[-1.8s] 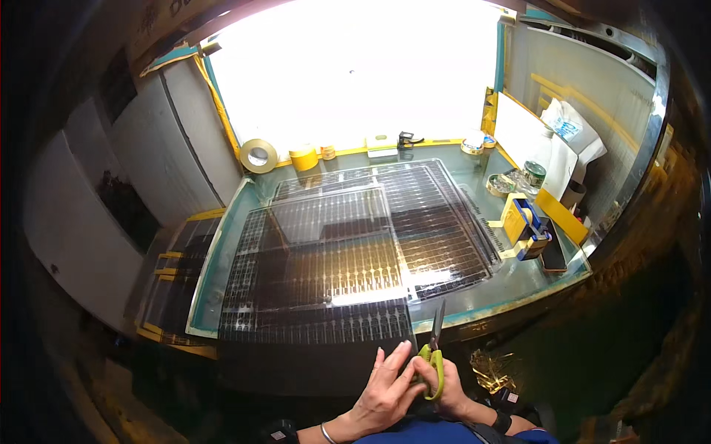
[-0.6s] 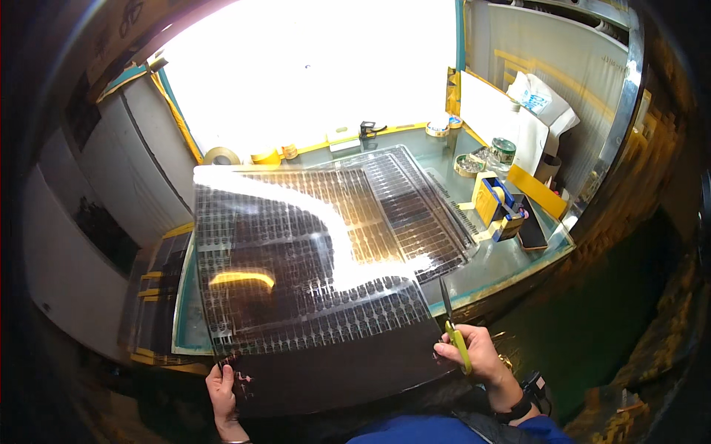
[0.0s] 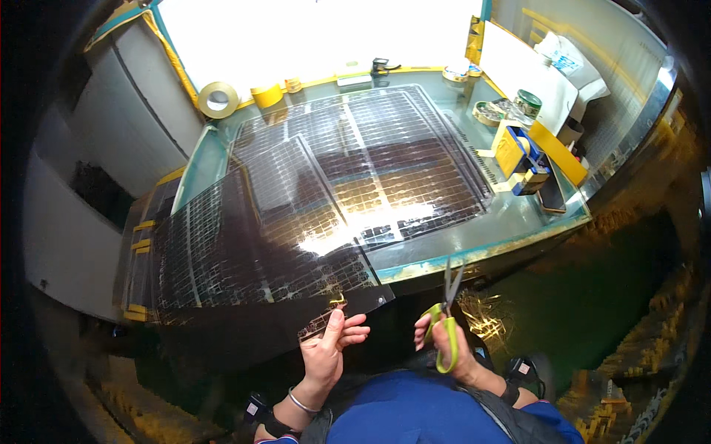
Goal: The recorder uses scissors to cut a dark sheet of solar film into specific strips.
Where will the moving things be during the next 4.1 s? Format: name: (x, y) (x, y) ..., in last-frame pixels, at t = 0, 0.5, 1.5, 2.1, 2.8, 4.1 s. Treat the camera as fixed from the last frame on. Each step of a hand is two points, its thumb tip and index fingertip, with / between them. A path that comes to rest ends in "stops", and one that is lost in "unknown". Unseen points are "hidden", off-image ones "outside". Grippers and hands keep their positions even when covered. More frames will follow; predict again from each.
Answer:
green-handled scissors: (447, 317) (415, 335) (423, 329) (457, 300) (490, 254) (423, 328)
dark film sheet with grid pattern: (264, 246) (284, 239) (299, 243) (295, 237) (306, 203) (304, 233)
left hand: (337, 313)/(348, 309) (386, 300)/(392, 304) (410, 306)/(413, 323) (386, 344)/(391, 346) (230, 346)/(240, 345) (407, 304)/(410, 314)
right hand: (434, 326)/(421, 324) (406, 344)/(392, 343) (411, 335)/(398, 334) (439, 305)/(424, 307) (444, 264)/(459, 260) (416, 330)/(392, 327)

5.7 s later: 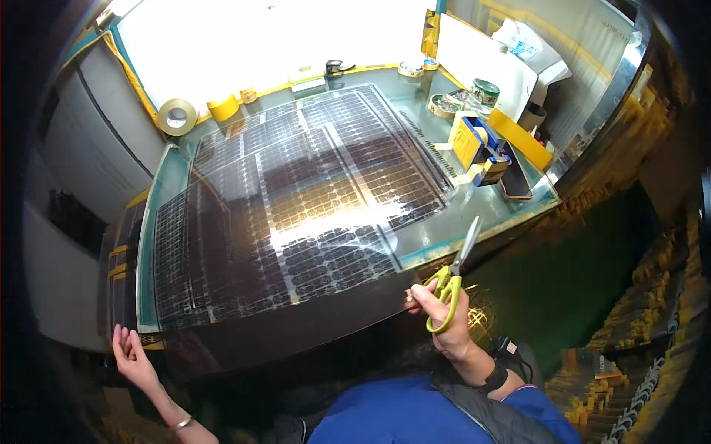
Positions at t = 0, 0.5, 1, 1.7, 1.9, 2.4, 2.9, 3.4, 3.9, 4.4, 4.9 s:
green-handled scissors: (452, 276) (437, 291) (424, 303) (409, 342) (407, 340) (405, 338) (403, 340) (405, 338) (400, 322) (399, 324) (400, 338)
dark film sheet with grid pattern: (278, 244) (251, 252) (226, 266) (253, 248) (256, 251) (257, 251) (257, 250) (259, 250) (271, 248) (272, 251) (266, 246)
left hand: (128, 332)/(117, 325) (352, 317)/(364, 314) (246, 338)/(266, 341) (358, 304)/(367, 309) (363, 304)/(374, 308) (364, 304)/(373, 309) (369, 310)/(376, 312) (371, 306)/(380, 311) (392, 297)/(392, 302) (394, 299)/(398, 309) (382, 307)/(378, 317)
right hand: (421, 289)/(422, 291) (406, 301)/(409, 301) (395, 303)/(409, 299) (401, 353)/(398, 360) (399, 353)/(399, 361) (395, 352)/(398, 361) (391, 355)/(398, 364) (396, 350)/(401, 362) (389, 335)/(376, 311) (387, 330)/(374, 312) (396, 346)/(387, 358)

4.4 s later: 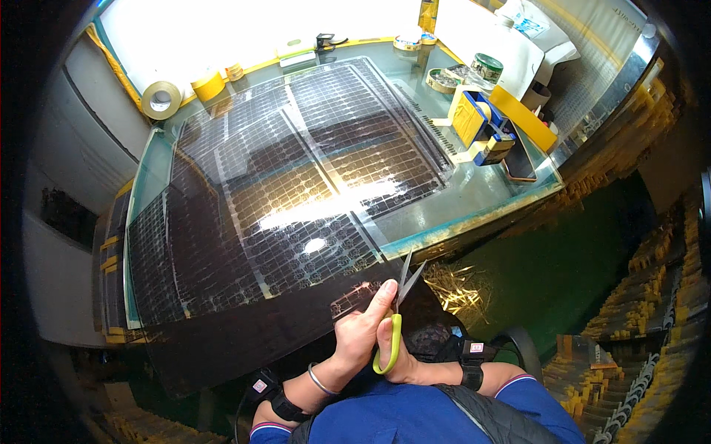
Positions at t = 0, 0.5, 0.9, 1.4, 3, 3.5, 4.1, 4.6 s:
green-handled scissors: (394, 314) (396, 329) (394, 333) (396, 332) (416, 319) (418, 309) (423, 293) (427, 279)
dark film sheet with grid pattern: (253, 239) (246, 234) (237, 235) (238, 241) (256, 252) (259, 257) (267, 260) (276, 258)
left hand: (389, 288)/(393, 298) (375, 298)/(371, 308) (364, 304)/(367, 309) (370, 316)/(373, 322) (405, 354)/(404, 369) (413, 363)/(415, 376) (420, 375)/(425, 386) (416, 380)/(426, 391)
right hand: (381, 322)/(367, 300) (391, 338)/(381, 350) (380, 345)/(390, 358) (383, 345)/(394, 358) (406, 335)/(408, 340) (407, 318)/(409, 327) (411, 301)/(409, 307) (415, 288)/(415, 293)

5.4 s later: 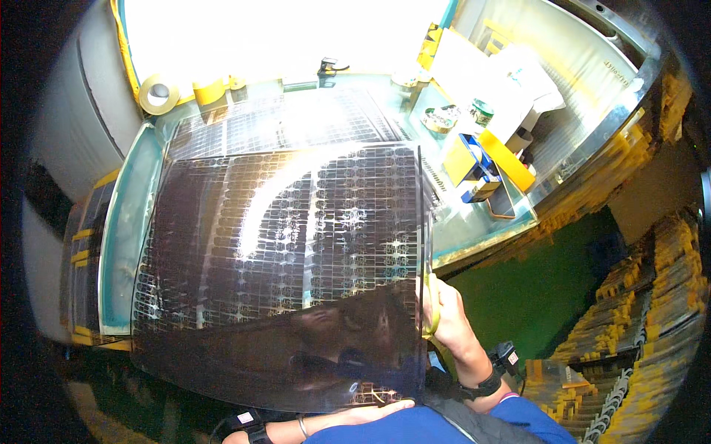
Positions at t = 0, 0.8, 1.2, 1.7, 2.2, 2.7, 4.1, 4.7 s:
green-handled scissors: (431, 282) (449, 263) (458, 247) (462, 231) (463, 211) (387, 335) (380, 347) (409, 314)
dark film sheet with grid pattern: (287, 272) (303, 269) (306, 265) (312, 265) (304, 261) (227, 243) (244, 247) (160, 268)
left hand: (411, 404)/(411, 415) (410, 403)/(408, 415) (408, 403)/(405, 416) (408, 403)/(403, 415) (397, 405)/(388, 415) (260, 348)/(269, 342) (352, 327)/(357, 327) (101, 360)/(100, 350)
right hand: (422, 288)/(417, 297) (442, 257)/(433, 274) (450, 248)/(443, 261) (449, 235)/(448, 244) (451, 212)/(443, 225) (371, 340)/(374, 355) (380, 354)/(366, 369) (402, 320)/(386, 334)

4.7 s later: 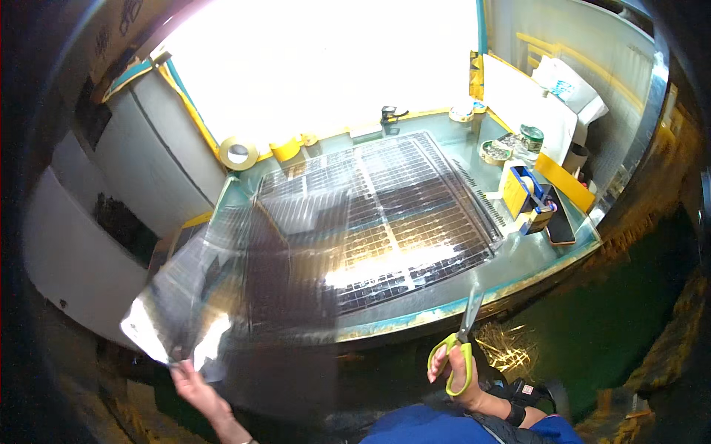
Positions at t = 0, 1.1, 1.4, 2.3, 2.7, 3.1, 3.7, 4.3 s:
green-handled scissors: (462, 342) (447, 371) (443, 367) (445, 374) (447, 379) (471, 363) (493, 341) (532, 323)
dark film sheet with grid pattern: (250, 300) (332, 270) (337, 268) (338, 270) (337, 269) (337, 265) (255, 194) (339, 246)
left hand: (185, 363)/(185, 355) (419, 362)/(428, 365) (430, 340)/(435, 346) (432, 351)/(435, 354) (430, 354)/(434, 354) (425, 391)/(426, 378) (176, 303)/(186, 304) (238, 276)/(235, 270)
right hand: (454, 347)/(441, 359) (434, 378)/(430, 378) (431, 376)/(420, 371) (440, 383)/(428, 389) (434, 387)/(434, 399) (456, 367)/(448, 377) (484, 342)/(474, 351) (531, 322)/(515, 329)

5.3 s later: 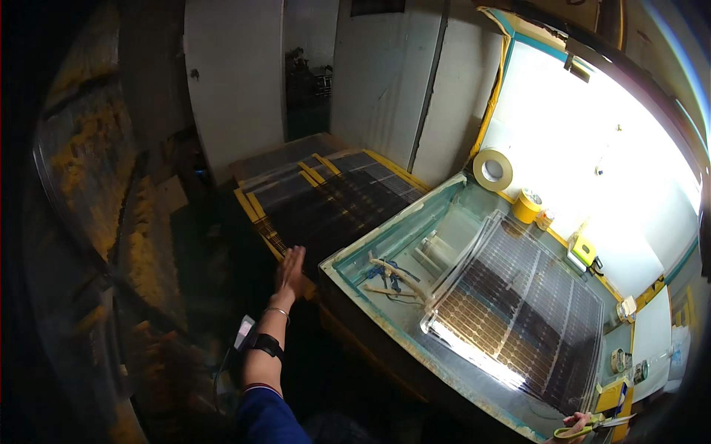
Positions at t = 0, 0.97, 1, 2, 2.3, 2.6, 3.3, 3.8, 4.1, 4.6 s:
green-handled scissors: (592, 423) (582, 426) (581, 429) outside outside (583, 434) outside outside stops
dark film sheet with fine stripes: (333, 216) (386, 235) (409, 246) (489, 358) (499, 362) (500, 341) (481, 338) (488, 346) (492, 351) (492, 353)
left hand: (302, 271)/(301, 247) (400, 262)/(406, 257) (428, 292)/(436, 286) (364, 330)/(366, 350) (424, 367)/(422, 371) (402, 357)/(405, 367) (478, 417)/(479, 422) (508, 436)/(506, 439) (512, 442)/outside outside
right hand: (584, 415)/(584, 414) (579, 419)/(573, 421) (579, 420)/(572, 422) outside outside (572, 432)/(567, 431) outside outside outside outside/(482, 443)

